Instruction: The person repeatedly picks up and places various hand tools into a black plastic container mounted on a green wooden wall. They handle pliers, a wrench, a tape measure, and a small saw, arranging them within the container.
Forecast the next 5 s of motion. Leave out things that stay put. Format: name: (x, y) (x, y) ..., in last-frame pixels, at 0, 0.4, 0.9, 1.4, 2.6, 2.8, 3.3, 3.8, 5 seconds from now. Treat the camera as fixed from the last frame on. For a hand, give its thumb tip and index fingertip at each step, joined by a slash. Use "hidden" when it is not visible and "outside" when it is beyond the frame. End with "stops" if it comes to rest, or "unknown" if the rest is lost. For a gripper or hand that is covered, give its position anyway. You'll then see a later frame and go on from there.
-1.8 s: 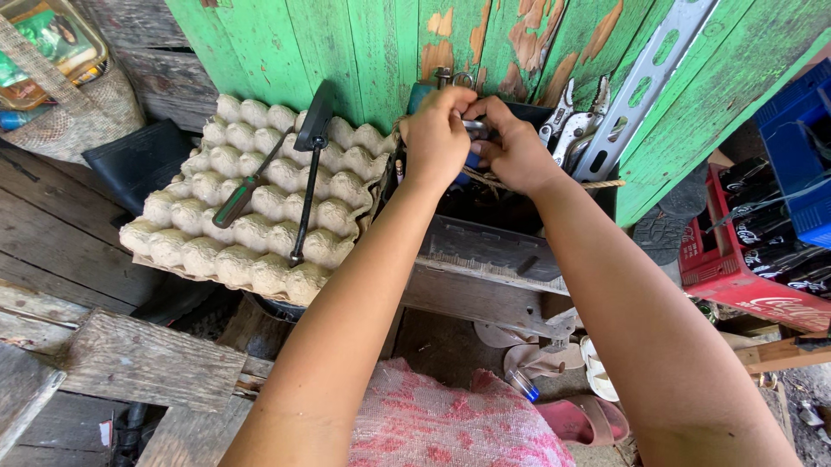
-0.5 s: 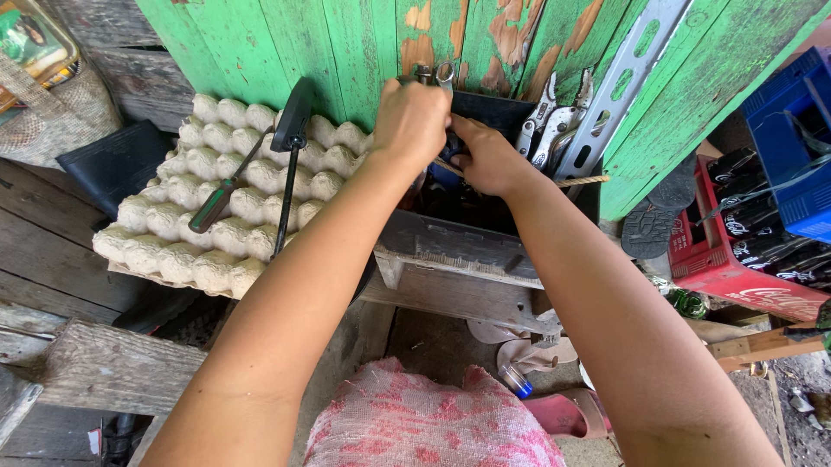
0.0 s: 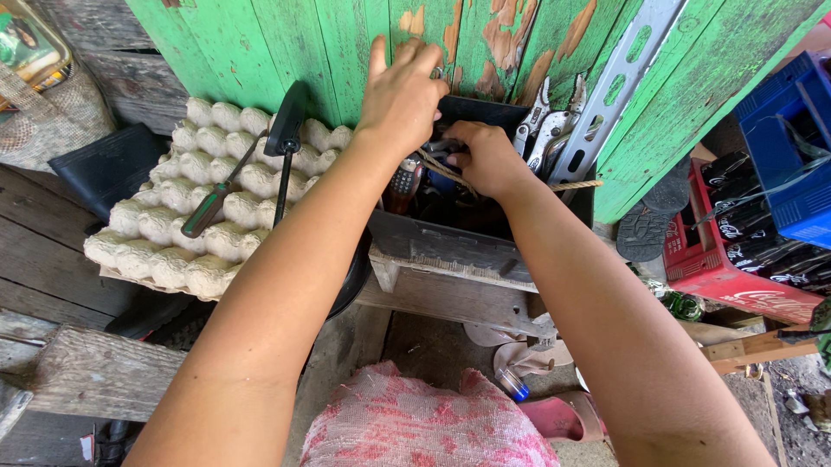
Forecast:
silver ring wrench: (433, 103) (426, 116) (417, 107) (408, 98) stops
left hand: (431, 114)/(440, 99) (415, 100)/(432, 99) (408, 109)/(414, 108) (374, 167)/(380, 159) (399, 176)/(378, 147) (389, 185)/(381, 164) (381, 158)/(381, 149) (402, 138)/(413, 108) (408, 148)/(411, 137)
right hand: (451, 162)/(446, 137) (437, 151)/(438, 133) (447, 143)/(439, 119) (413, 193)/(406, 153) (401, 175)/(407, 150) (417, 161)/(411, 145) (436, 149)/(423, 129) (422, 160)/(419, 138) (444, 125)/(429, 106)

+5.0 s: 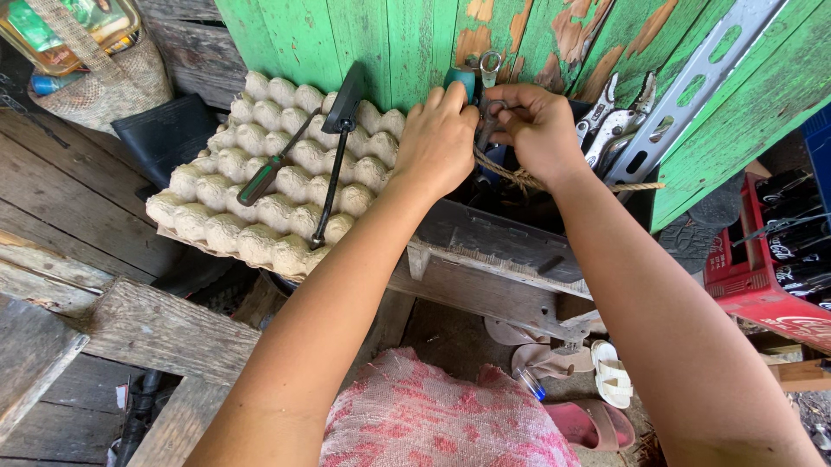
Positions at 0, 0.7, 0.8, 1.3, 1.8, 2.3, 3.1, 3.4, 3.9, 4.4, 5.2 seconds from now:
slotted metal bar: (692, 91) (692, 91) (692, 91) (692, 91) (692, 91) (692, 91) (692, 91) (692, 91) (728, 47) (689, 92) (705, 89)
wide silver locking pliers: (619, 125) (619, 125) (619, 125) (619, 125) (619, 125) (619, 125) (619, 125) (619, 125) (619, 125) (633, 123) (655, 118)
rusty flat metal piece: (491, 123) (482, 126) (482, 121) (499, 106) (489, 119) (479, 130) hidden hidden hidden hidden hidden
left hand: (462, 137)/(466, 126) (476, 144)/(458, 140) (477, 141)/(459, 139) (481, 138)/(465, 131) (485, 148)/(473, 131) (479, 161)/(460, 147) (462, 137)/(462, 118) (464, 139)/(474, 104) (495, 129)/(489, 105) (574, 144)/(589, 126) (587, 189)/(596, 171)
right hand: (500, 115)/(487, 96) (484, 129)/(476, 106) (487, 124)/(480, 101) (509, 104)/(507, 79) (485, 125)/(480, 99) (488, 128)/(476, 118) (494, 142)/(486, 102) (489, 143)/(482, 102) (632, 112)/(629, 94) (664, 155)/(698, 112) (655, 148)/(651, 127)

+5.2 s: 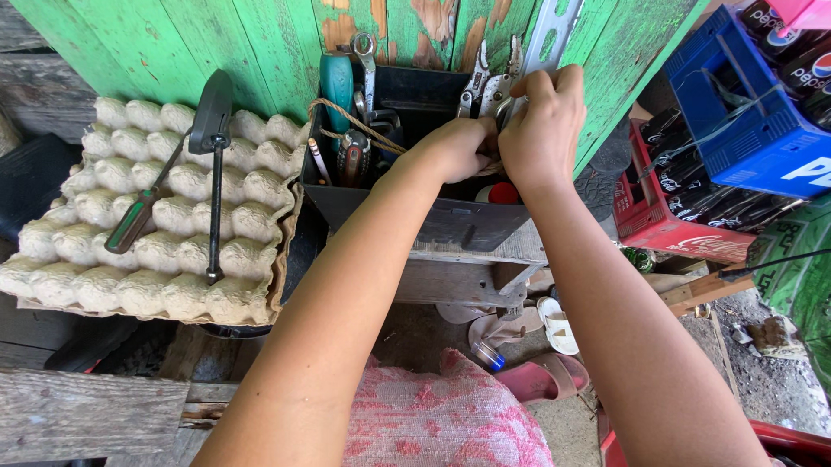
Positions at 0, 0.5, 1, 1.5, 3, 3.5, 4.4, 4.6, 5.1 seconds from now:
brown flat tool handle: hidden hidden (473, 109) (483, 104) hidden (479, 129) hidden hidden (482, 128)
left hand: (486, 162)/(491, 142) (479, 133)/(494, 113) (478, 83)/(484, 63) (484, 129)/(498, 78) (477, 157)/(490, 89) (478, 144)/(497, 93) (481, 160)/(493, 93) (471, 153)/(492, 92) (479, 124)/(500, 84)
right hand: (531, 111)/(522, 91) (507, 116)/(501, 113) (499, 130)/(495, 120) (503, 140)/(509, 135) (495, 165)/(486, 159) (511, 127)/(517, 121) (499, 167)/(487, 156) (486, 160)/(492, 154) (520, 117)/(507, 106)

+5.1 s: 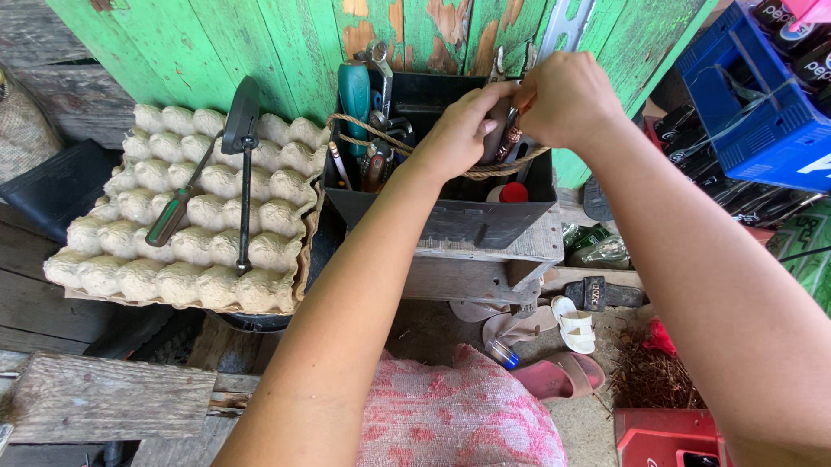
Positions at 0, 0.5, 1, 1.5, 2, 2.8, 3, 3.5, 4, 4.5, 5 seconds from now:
slim silver locking pliers: (496, 69) (496, 69) (496, 76) (496, 72) (490, 79) (491, 110) (485, 107) (481, 105) (487, 101) (486, 96) (490, 88)
wide silver locking pliers: (527, 60) (527, 60) (529, 86) (529, 85) (516, 86) hidden hidden hidden hidden hidden (511, 104)
copper wire coil: (513, 130) (531, 119) (533, 140) stops
brown flat tool handle: (496, 127) (501, 131) (512, 135) stops
left hand: (494, 123)/(514, 84) (490, 160)/(515, 100) (493, 162)/(502, 108) (502, 142)/(512, 98) (475, 134)/(507, 106) (474, 115)/(483, 102) (439, 108)/(460, 89) (414, 137)/(428, 133) (409, 135)/(411, 127) (409, 124)/(420, 115) (424, 113)/(429, 91)
right hand: (534, 115)/(521, 105) (553, 74)/(537, 65) (547, 120)/(539, 118) (540, 123)/(536, 113) (549, 104)/(541, 89) (557, 49)/(562, 55) (561, 49)/(601, 6) (487, 104)/(478, 58) (492, 104)/(482, 63) (484, 112)/(472, 72) (442, 127)/(442, 93)

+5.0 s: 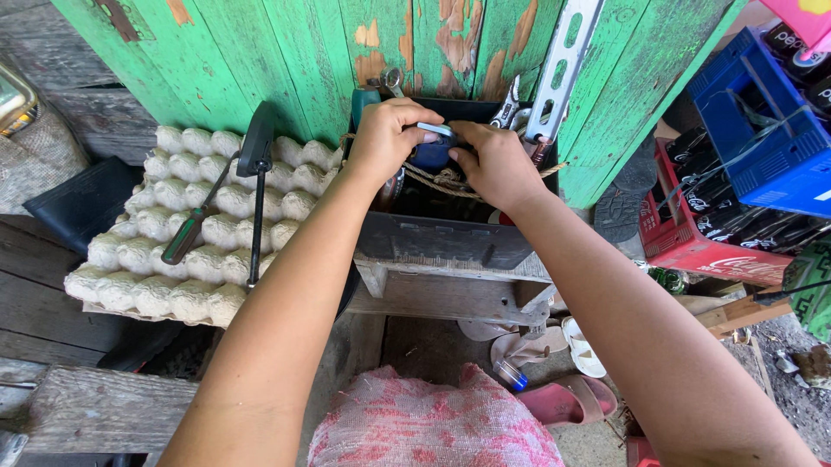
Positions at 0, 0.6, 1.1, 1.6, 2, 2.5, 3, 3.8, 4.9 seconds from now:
silver ring wrench: (395, 86) hidden hidden hidden hidden hidden hidden (411, 101) (406, 101)
black brake lever assembly: hidden hidden hidden hidden hidden hidden hidden (449, 149) (474, 145)
blue padlock: (434, 145) (426, 153) (428, 162) (422, 167) (414, 169) hidden hidden hidden hidden
left hand: (433, 139)/(438, 119) (429, 101)/(402, 53) (419, 92)/(401, 52) (412, 101)/(398, 64) (409, 103)/(394, 69) (415, 106)/(402, 74) (414, 106)/(410, 79) (422, 128)/(422, 113) (424, 134)/(431, 127)
right hand: (450, 152)/(450, 121) (432, 152)/(439, 145) (436, 158)/(440, 138) (431, 158)/(432, 138) (423, 214)/(416, 199) (421, 209)/(412, 191) (421, 166)/(419, 156) (454, 117)/(442, 124) (474, 121)/(446, 131)

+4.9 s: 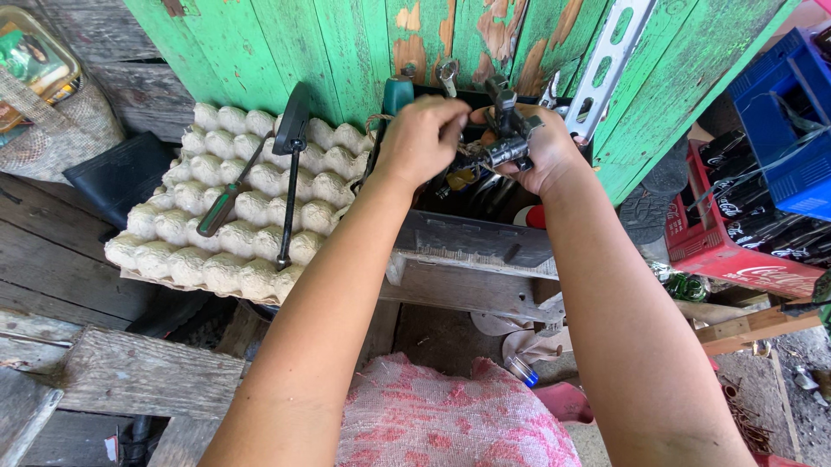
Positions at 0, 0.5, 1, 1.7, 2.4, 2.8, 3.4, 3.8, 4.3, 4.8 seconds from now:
silver ring wrench: (449, 82) (448, 82) (447, 79) (445, 70) (403, 66) (406, 82) stops
black brake lever assembly: (508, 132) (538, 110) (562, 102) (518, 117) (514, 112) (504, 111) (492, 117) stops
left hand: (459, 119)/(466, 112) (472, 109)/(459, 126) (457, 92)/(454, 131) (439, 131)/(439, 141) (421, 125)/(423, 132) (470, 180)/(473, 144) (433, 155)/(442, 157) (401, 155)/(404, 150) (390, 183)/(402, 162) (414, 182)/(396, 153)
right hand: (510, 108)/(481, 117) (522, 95)/(495, 99) (549, 82)/(509, 93) (539, 78)/(530, 66) (542, 70)/(528, 67) (538, 71)/(528, 66) (523, 75)/(523, 71) stops

